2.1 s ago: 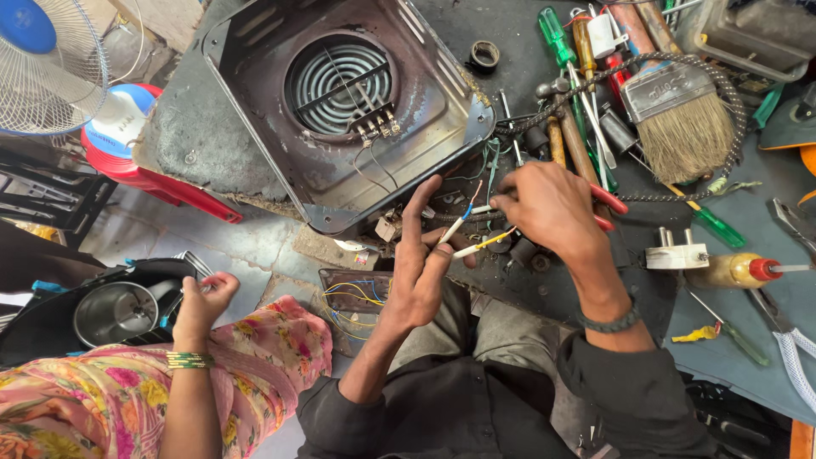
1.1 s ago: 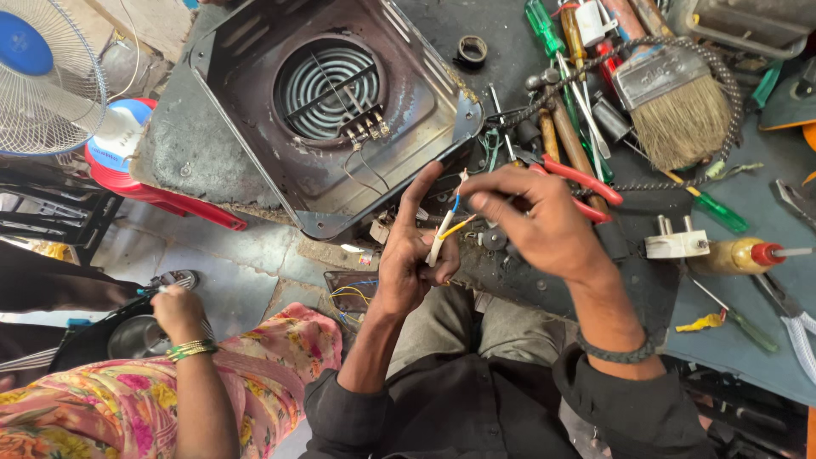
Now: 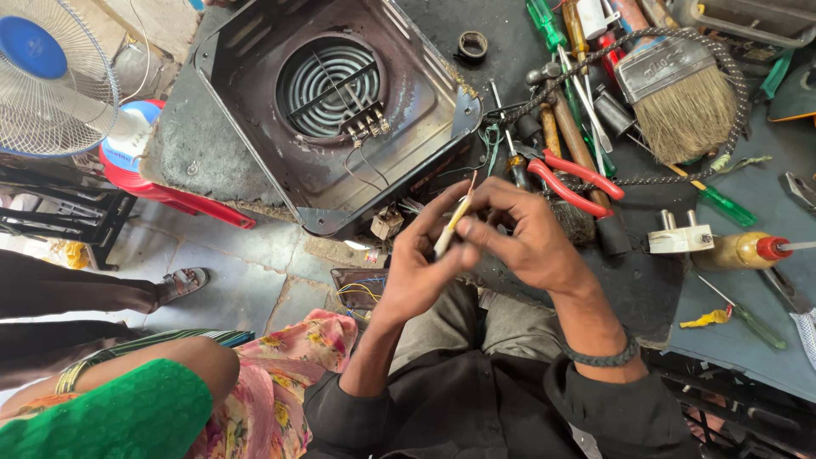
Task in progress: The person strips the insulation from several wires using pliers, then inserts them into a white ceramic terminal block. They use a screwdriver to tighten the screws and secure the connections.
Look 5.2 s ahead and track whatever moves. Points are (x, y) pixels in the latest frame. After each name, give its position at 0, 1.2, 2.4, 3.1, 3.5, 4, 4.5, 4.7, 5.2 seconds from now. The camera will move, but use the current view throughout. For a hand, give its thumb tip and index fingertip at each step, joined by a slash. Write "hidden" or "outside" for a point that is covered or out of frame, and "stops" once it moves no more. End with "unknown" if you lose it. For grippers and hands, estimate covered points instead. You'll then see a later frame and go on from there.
bunch of short white-sleeved wires: (449, 231) (428, 224) (458, 232) (451, 240) (422, 273) (378, 281) (334, 273) (333, 269) (348, 273)
left hand: (472, 250)/(460, 188) (454, 226)/(454, 223) (432, 228)/(475, 211) (475, 240)/(475, 238) (445, 274)/(439, 261) (404, 283)/(403, 277) (348, 264)/(351, 258) (348, 260)/(349, 253) (368, 255)/(365, 251)
right hand: (463, 228)/(461, 220) (525, 217)/(519, 206) (487, 242)/(484, 223) (496, 235)/(496, 230) (463, 259)/(461, 261) (421, 277)/(426, 271) (383, 241)/(383, 210) (369, 252)/(384, 210) (386, 215)/(383, 219)

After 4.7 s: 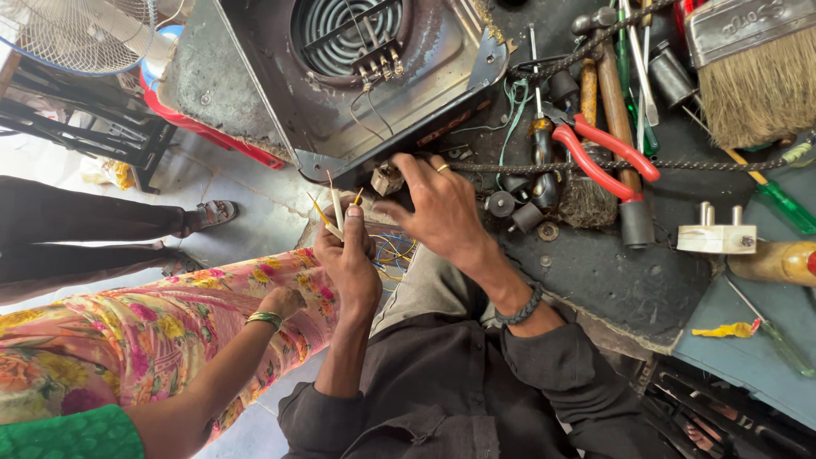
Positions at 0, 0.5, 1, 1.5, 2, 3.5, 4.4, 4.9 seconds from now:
bunch of short white-sleeved wires: (338, 217) (354, 223) (365, 224) (370, 216) (362, 213) (365, 207) (373, 194) (374, 191)
left hand: (353, 209)/(357, 203) (376, 208)/(374, 203) (386, 207)/(380, 204) (387, 201)/(378, 210) (383, 200)/(373, 199) (386, 202)/(381, 197) (400, 184)/(387, 179) (403, 178)/(391, 183)
right hand: (377, 205)/(397, 160) (398, 165)/(397, 171) (404, 159)/(401, 174) (401, 166)/(400, 170) (399, 165)/(400, 170) (400, 169)/(403, 173) (567, 156)/(576, 154) (700, 162)/(699, 146)

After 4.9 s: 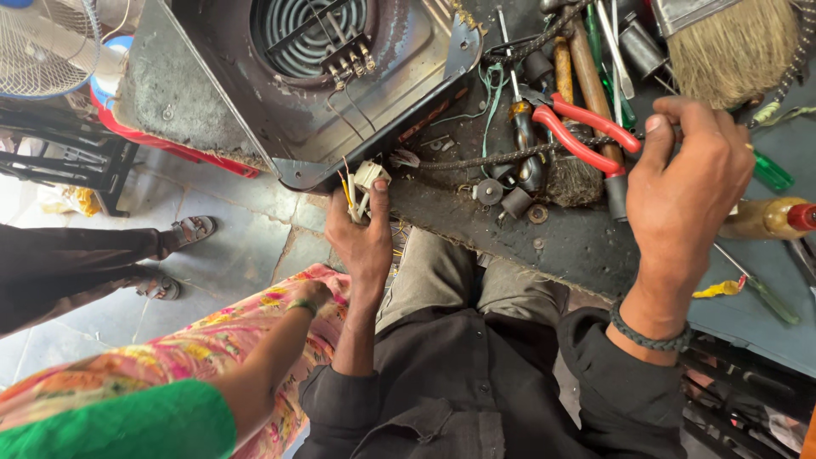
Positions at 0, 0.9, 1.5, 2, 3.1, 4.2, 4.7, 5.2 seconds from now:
green-handled screwdriver with yellow shaft: (757, 162) (757, 162) (757, 162) hidden (448, 211) (446, 204) (441, 212) (428, 218)
left hand: (379, 182)/(368, 188) (376, 177)/(369, 187) (372, 179)/(367, 190) (364, 177)/(365, 184) (365, 181)/(375, 200) (365, 180)/(375, 202) (365, 182)/(375, 198) (365, 187)/(373, 215)
right hand: (664, 134)/(661, 117) (811, 245)/outside (776, 178)/(790, 169) (706, 224)/(738, 219) (462, 223)/(485, 201) (451, 215)/(466, 195) (440, 222)/(480, 172) (431, 226)/(457, 184)

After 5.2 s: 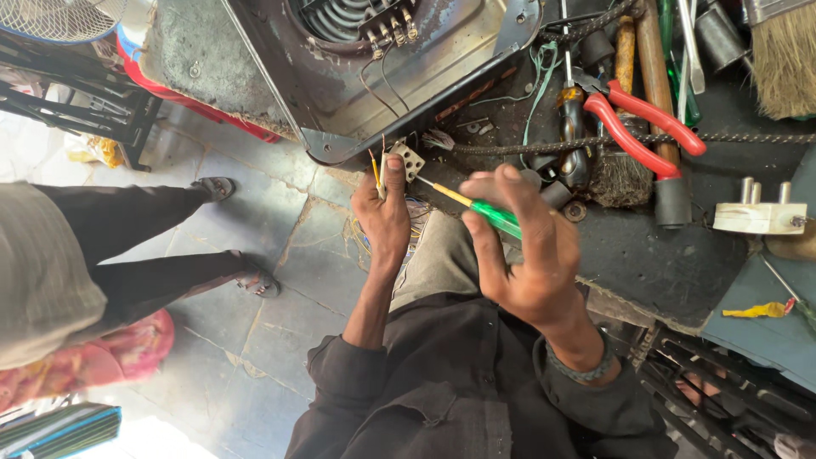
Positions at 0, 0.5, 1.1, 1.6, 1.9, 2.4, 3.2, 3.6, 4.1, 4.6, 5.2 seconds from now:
green-handled screwdriver with yellow shaft: (471, 203) (455, 202) (453, 195) (449, 194) (447, 195) (463, 194) (453, 201) (439, 191) (443, 201) (451, 199) (468, 185)
right hand: (467, 210)/(507, 167) (454, 219)/(487, 177) (459, 216)/(479, 171) (447, 209)/(472, 168) (448, 213)/(483, 180) (463, 206)/(503, 176) (443, 220)/(471, 188) (441, 215)/(454, 178) (439, 220)/(463, 184) (440, 207)/(484, 161) (451, 209)/(490, 189)

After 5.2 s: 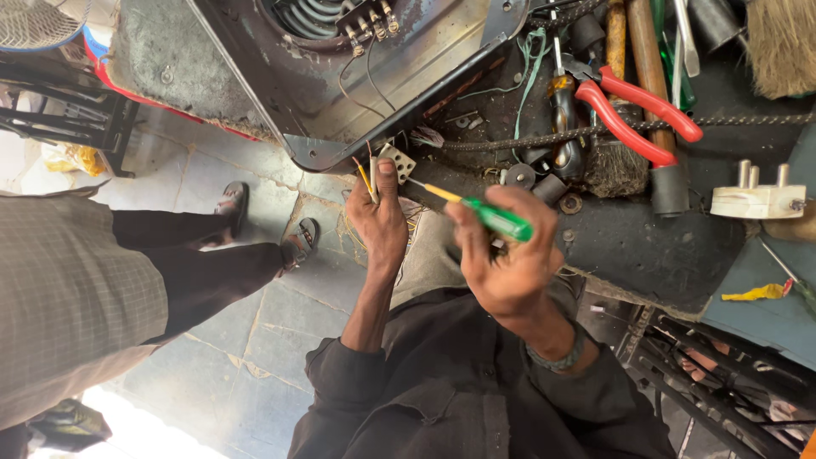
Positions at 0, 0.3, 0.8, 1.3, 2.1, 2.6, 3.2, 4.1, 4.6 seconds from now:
bunch of short white-sleeved wires: (371, 182) (374, 182) (372, 179) (371, 180) (371, 183) (363, 198) (356, 203) (366, 206) (361, 208)
green-handled screwdriver with yellow shaft: (463, 200) (471, 219) (467, 224) (471, 216) (473, 227) (556, 218) (549, 223) (423, 183) (429, 175)
left hand: (385, 168)/(398, 188) (390, 165)/(395, 191) (389, 162)/(394, 180) (390, 160)/(394, 186) (386, 167)/(394, 184) (377, 196)/(366, 165) (379, 188)/(377, 183) (380, 199)/(381, 191) (364, 205)/(375, 198)
right hand: (447, 226)/(486, 208) (467, 235)/(497, 226) (479, 255)/(483, 221) (493, 239)/(490, 207) (510, 251)/(496, 214) (557, 233)/(563, 203) (526, 229)/(546, 208) (398, 191)/(408, 160) (402, 183)/(410, 155)

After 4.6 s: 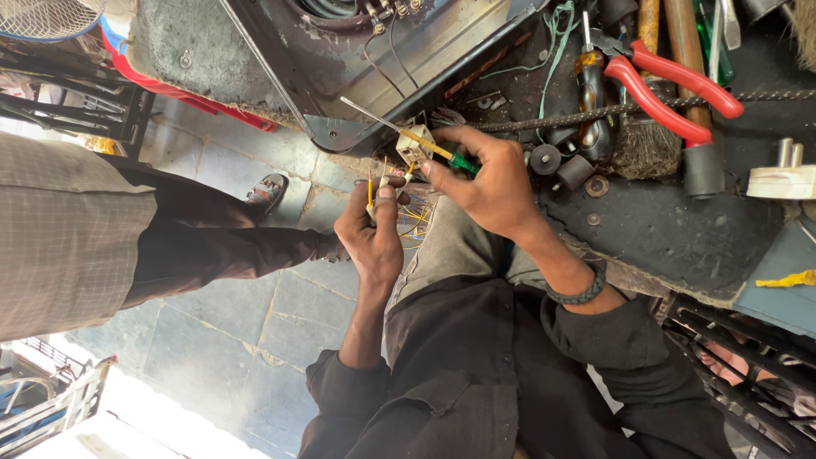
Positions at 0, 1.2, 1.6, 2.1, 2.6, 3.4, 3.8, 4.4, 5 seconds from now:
bunch of short white-sleeved wires: (381, 190) (376, 192) (385, 195) (393, 201) (405, 196) (396, 172) (404, 170) (400, 166) (397, 174)
green-handled screwdriver with yellow shaft: (451, 157) (452, 159) (439, 199) (485, 164) (468, 167) (458, 158) (454, 154) (449, 160) (460, 157)
left hand: (384, 187)/(395, 181) (378, 182)/(386, 175) (403, 193)/(399, 181) (422, 197)/(413, 183) (424, 200)/(411, 174) (395, 176)/(400, 182) (400, 171)/(397, 180) (394, 167)/(394, 183) (393, 170)/(386, 189)
right hand: (424, 165)/(432, 137) (426, 169)/(434, 140) (435, 189)/(408, 161) (451, 170)/(448, 196) (424, 183)/(417, 174) (419, 164)/(423, 128) (419, 167)/(419, 139) (415, 173)/(418, 142) (469, 180)/(461, 142)

